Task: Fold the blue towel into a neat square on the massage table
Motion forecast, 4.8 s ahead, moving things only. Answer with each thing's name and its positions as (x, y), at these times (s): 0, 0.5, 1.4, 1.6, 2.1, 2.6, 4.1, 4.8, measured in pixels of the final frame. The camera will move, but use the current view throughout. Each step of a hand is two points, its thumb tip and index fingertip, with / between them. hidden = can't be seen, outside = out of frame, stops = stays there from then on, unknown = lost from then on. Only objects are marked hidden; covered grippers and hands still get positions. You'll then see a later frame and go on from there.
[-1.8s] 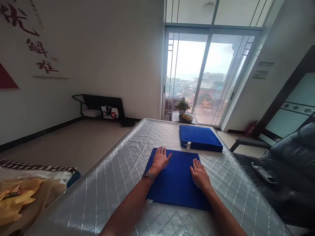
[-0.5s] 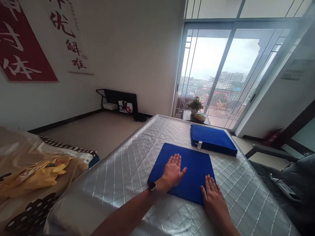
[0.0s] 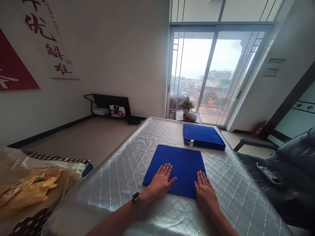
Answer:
left hand: (175, 179)/(172, 167) (163, 183)/(161, 169) (184, 176)/(179, 164) (201, 172)/(196, 163) (167, 164)/(162, 155) unknown
right hand: (195, 184)/(197, 174) (196, 187)/(198, 177) (194, 173)/(198, 165) (197, 174)/(197, 165) (195, 173)/(198, 165) (193, 157)/(197, 152) (194, 157)/(197, 152) (192, 160)/(196, 154)

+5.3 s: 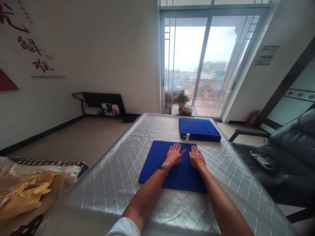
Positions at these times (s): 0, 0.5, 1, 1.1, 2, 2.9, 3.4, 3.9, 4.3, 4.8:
left hand: (184, 151)/(180, 145) (161, 149)/(156, 143) (197, 163)/(194, 155) (196, 165)/(193, 156) (162, 170)/(156, 158) (154, 179)/(150, 165) (157, 179)/(151, 164) (190, 175)/(188, 162) (156, 173)/(150, 161) (162, 166)/(155, 156)
right hand: (190, 153)/(192, 147) (190, 158)/(192, 150) (194, 165)/(193, 156) (193, 164)/(193, 156) (193, 180)/(195, 169) (193, 181)/(196, 170) (191, 171)/(193, 161) (192, 172)/(193, 162) (191, 172)/(194, 162) (191, 162)/(194, 154)

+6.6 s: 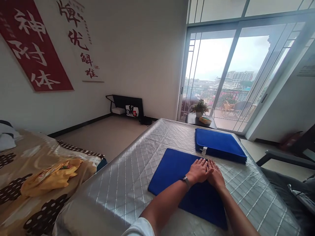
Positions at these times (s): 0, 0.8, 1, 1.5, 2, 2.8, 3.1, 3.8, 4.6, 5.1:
blue square towel: (189, 183) (189, 183) (189, 183) (189, 183) (189, 183) (189, 183) (189, 183) (189, 183) (187, 178) (197, 185)
left hand: (212, 170)/(208, 162) (177, 155)/(170, 149) (205, 166)/(201, 158) (178, 156)/(173, 150) (186, 159)/(180, 152) (159, 186)/(159, 171) (196, 212)/(200, 191) (146, 203)/(151, 186) (163, 203)/(163, 193) (151, 191)/(155, 188)
right hand: (207, 168)/(207, 161) (206, 168)/(209, 162) (207, 169)/(209, 163) (206, 168)/(209, 162) (206, 197)/(209, 184) (208, 201)/(211, 188) (208, 219)/(212, 202) (210, 223)/(212, 204) (228, 216)/(219, 210) (253, 227)/(240, 215)

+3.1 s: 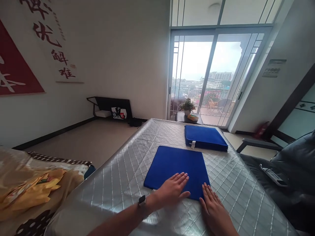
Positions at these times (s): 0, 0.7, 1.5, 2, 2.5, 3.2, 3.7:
blue square towel: (178, 170) (178, 170) (178, 167) (187, 169) (218, 172) (208, 123) (206, 132)
left hand: (188, 195)/(190, 178) (143, 198)/(147, 182) (159, 194)/(158, 186) (147, 184)/(151, 181) (173, 149)/(177, 146) (191, 127)/(191, 127) (190, 139)/(189, 140)
right hand: (199, 200)/(201, 187) (201, 203)/(202, 188) (213, 193)/(207, 190) (230, 195)/(221, 188) unknown

